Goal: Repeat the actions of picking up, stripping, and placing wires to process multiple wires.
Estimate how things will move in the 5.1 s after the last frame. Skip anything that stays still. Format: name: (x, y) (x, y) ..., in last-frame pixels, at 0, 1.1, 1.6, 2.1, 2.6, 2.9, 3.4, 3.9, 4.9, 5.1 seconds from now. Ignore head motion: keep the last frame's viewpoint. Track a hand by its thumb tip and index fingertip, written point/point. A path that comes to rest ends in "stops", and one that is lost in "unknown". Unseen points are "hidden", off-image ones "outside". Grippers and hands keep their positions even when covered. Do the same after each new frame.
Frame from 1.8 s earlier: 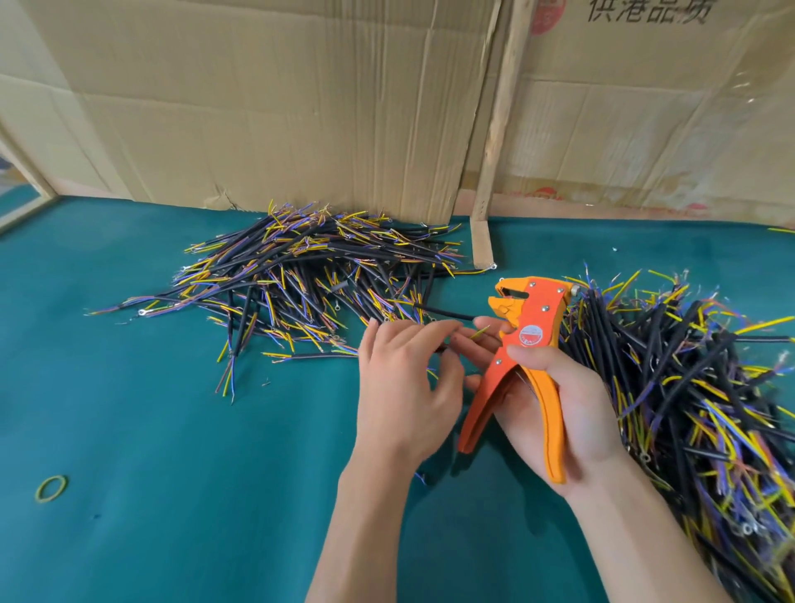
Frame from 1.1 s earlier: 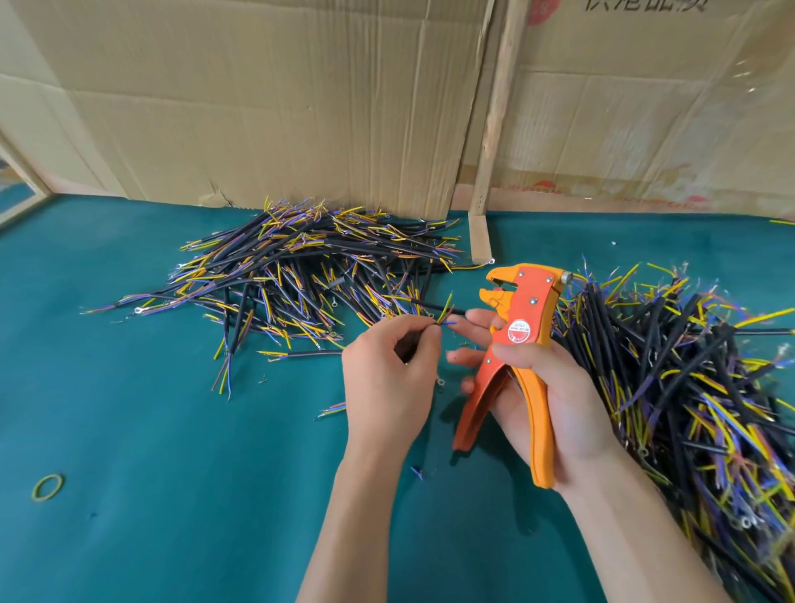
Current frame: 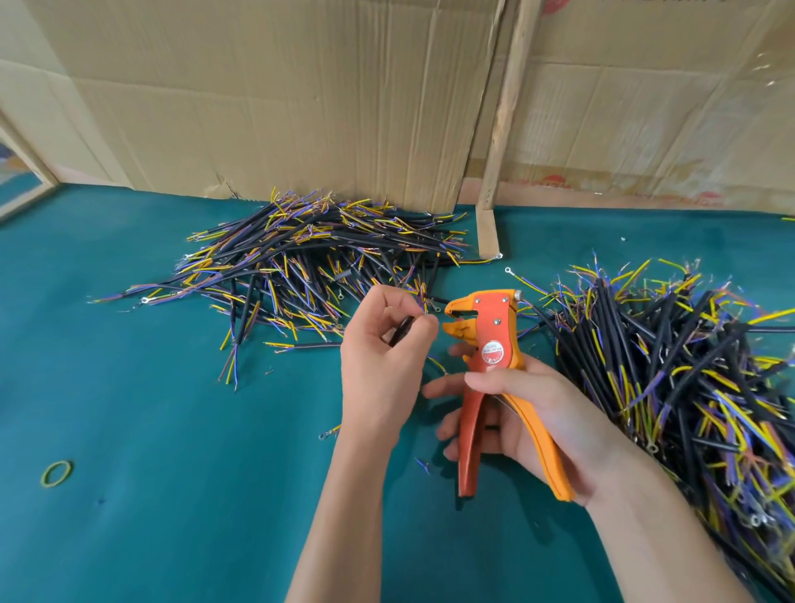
orange wire stripper: (494, 364) (502, 354) (509, 354) (507, 354) (504, 356) (506, 355) (508, 356) (505, 345) (492, 358) (497, 357)
left hand: (431, 317)/(420, 322) (423, 328)/(434, 313) (420, 328)/(433, 312) (418, 327)/(431, 313) (420, 329)/(432, 313) (421, 330)/(432, 314) (424, 327)/(436, 313) (430, 324)/(434, 311) (419, 314)/(434, 319) (415, 313)/(433, 315)
right hand: (461, 378)/(443, 358) (474, 380)/(445, 349) (477, 370)/(445, 357) (473, 379)/(444, 362) (471, 380)/(443, 365) (471, 382)/(443, 367) (472, 385)/(444, 366) (462, 367)/(433, 358) (455, 400)/(434, 372) (457, 388)/(438, 374)

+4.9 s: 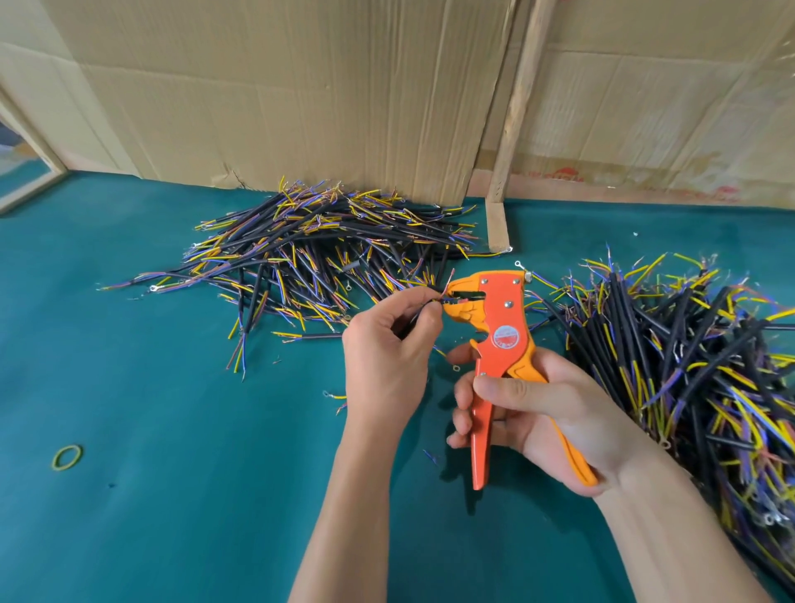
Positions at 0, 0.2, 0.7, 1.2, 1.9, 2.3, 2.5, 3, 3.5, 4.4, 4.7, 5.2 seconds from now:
orange wire stripper: (504, 349) (510, 348) (512, 349) (512, 350) (520, 343) (528, 353) (505, 308) (513, 346) (598, 320) (514, 352) (534, 334) (536, 325)
black cable with yellow and purple leads: (404, 326) (403, 325) (404, 324) (404, 324) (404, 320) (487, 244) hidden hidden hidden hidden hidden hidden
black cable with yellow and purple leads: (327, 336) (327, 336) (327, 336) (327, 336) (327, 336) (327, 336) (327, 336) (375, 344) (398, 317) (406, 334) (431, 334) (443, 334)
left hand: (430, 305)/(446, 310) (426, 304)/(444, 305) (430, 297)/(448, 305) (430, 296)/(448, 305) (426, 303)/(435, 307) (507, 244)/(521, 226) unknown
right hand: (466, 390)/(444, 363) (469, 378)/(449, 365) (470, 378)/(453, 367) (471, 386)/(454, 371) (479, 368)/(451, 354) (472, 391)/(459, 357) (484, 377)/(458, 356) (487, 376)/(456, 352) (540, 339)/(552, 302) (490, 396)/(452, 362) (509, 365)/(461, 331) (503, 351)/(475, 309)

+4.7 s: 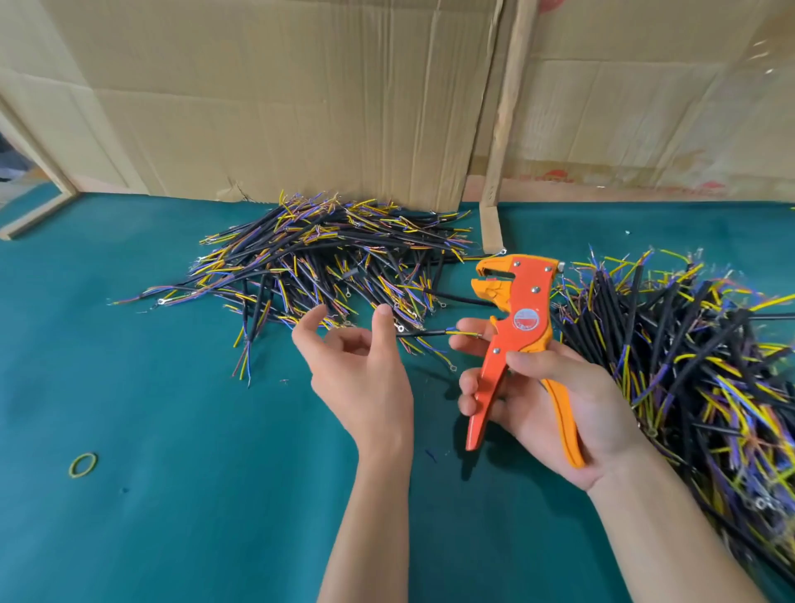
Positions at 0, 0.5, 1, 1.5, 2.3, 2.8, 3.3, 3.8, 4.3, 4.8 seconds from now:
orange wire stripper: (523, 333) (526, 325) (498, 334) (500, 336) (510, 329) (502, 332) (519, 325) (501, 349) (503, 351) (509, 349)
black cable with yellow and purple leads: (410, 333) (424, 334) (411, 336) (419, 341) (403, 338) (401, 340) (396, 342) (374, 337) (378, 329) (378, 329)
left hand: (378, 307)/(335, 308) (438, 322)/(449, 317) (423, 335)/(442, 294) (450, 334)/(450, 326) (436, 324)/(439, 318) (429, 310)/(435, 327) (428, 324)/(433, 334) (415, 317)/(423, 317) stops
right hand: (499, 364)/(455, 333) (494, 351)/(468, 311) (464, 370)/(447, 319) (470, 364)/(445, 332) (479, 355)/(454, 316) (471, 358)/(447, 318) (495, 348)/(454, 311) (475, 377)/(444, 359) (482, 384)/(439, 368) (482, 372)/(443, 368)

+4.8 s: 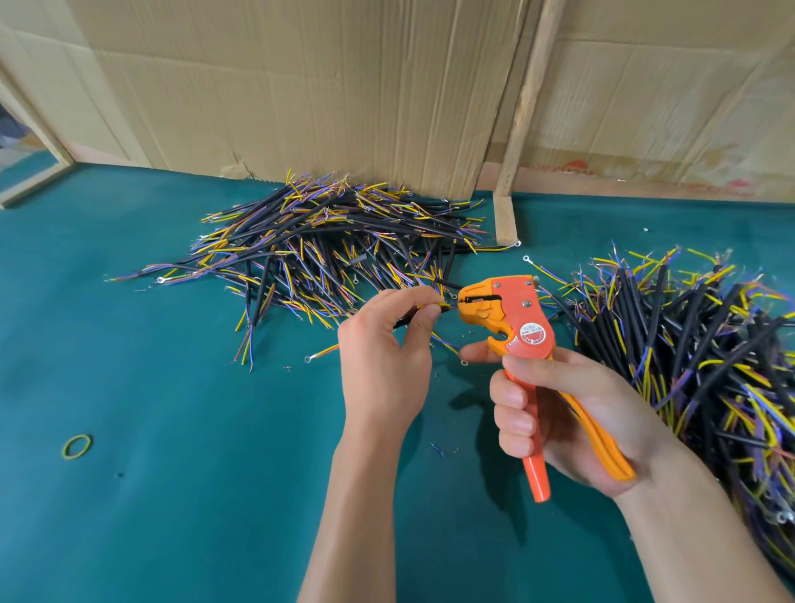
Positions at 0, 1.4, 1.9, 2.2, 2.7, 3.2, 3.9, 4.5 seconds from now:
orange wire stripper: (532, 346) (549, 324) (534, 331) (526, 333) (527, 332) (536, 330) (526, 353) (533, 341)
black cable with yellow and purple leads: (405, 320) (441, 341) (440, 330) (433, 331) (426, 326) (420, 326) (406, 331) (406, 331)
left hand: (427, 310)/(441, 304) (473, 322)/(474, 331) (459, 310)/(461, 325) (451, 303)/(455, 315) (447, 310)/(463, 313) (440, 307)/(447, 315) (435, 310)/(439, 316) (436, 308)/(441, 313)
right hand: (505, 368)/(457, 361) (510, 350)/(483, 317) (498, 358)/(470, 324) (489, 360)/(464, 317) (492, 359)/(464, 319) (503, 353)/(475, 319) (493, 391)/(454, 367) (486, 360)/(453, 349)

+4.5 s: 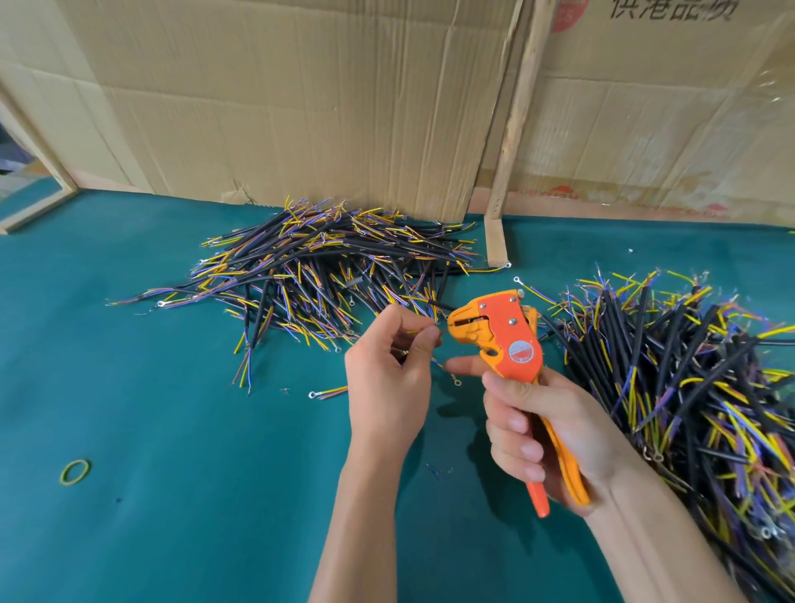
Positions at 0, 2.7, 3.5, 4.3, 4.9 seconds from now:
orange wire stripper: (522, 363) (517, 368) (524, 369) (559, 347) (558, 352)
black cable with yellow and purple leads: hidden hidden (423, 350) (485, 299) (492, 295)
left hand: (428, 330)/(434, 336) (543, 268)/(528, 280) (424, 347)/(423, 368) (485, 399)/(474, 396) (486, 376)/(474, 399)
right hand: (476, 381)/(446, 371) (482, 398)/(457, 376) (492, 398)/(457, 377) (534, 370)/(478, 334) (539, 371)/(475, 337)

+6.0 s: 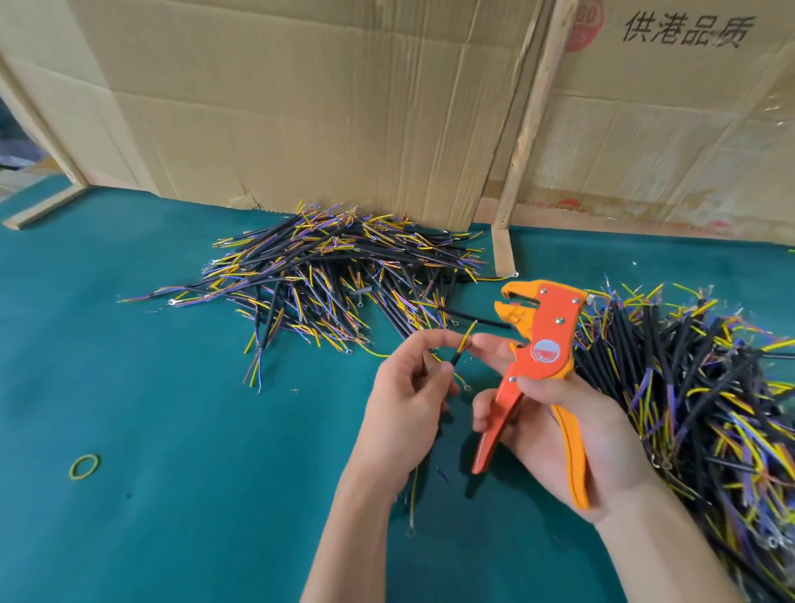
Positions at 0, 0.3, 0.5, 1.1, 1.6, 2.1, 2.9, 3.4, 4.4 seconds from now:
orange wire stripper: (543, 363) (531, 370) (519, 375) (523, 373) (532, 370) (535, 369) (513, 394) (517, 393) (503, 389)
black cable with yellow and purple leads: (445, 379) (448, 383) (444, 411) (423, 374) (431, 379) (424, 378) (417, 380) (416, 379) (407, 378)
left hand: (444, 366)/(467, 347) (446, 371)/(459, 358) (460, 346)/(441, 367) (435, 363)/(454, 358) (455, 364)/(456, 358) (440, 356)/(445, 346) (429, 351)/(445, 345) (428, 353)/(442, 345) (421, 348)/(434, 341)
right hand: (513, 390)/(470, 348) (501, 391)/(459, 352) (488, 394)/(448, 357) (487, 397)/(455, 349) (500, 391)/(463, 347) (501, 378)/(469, 354) (480, 417)/(444, 401) (479, 411)/(445, 408) (488, 422)/(454, 390)

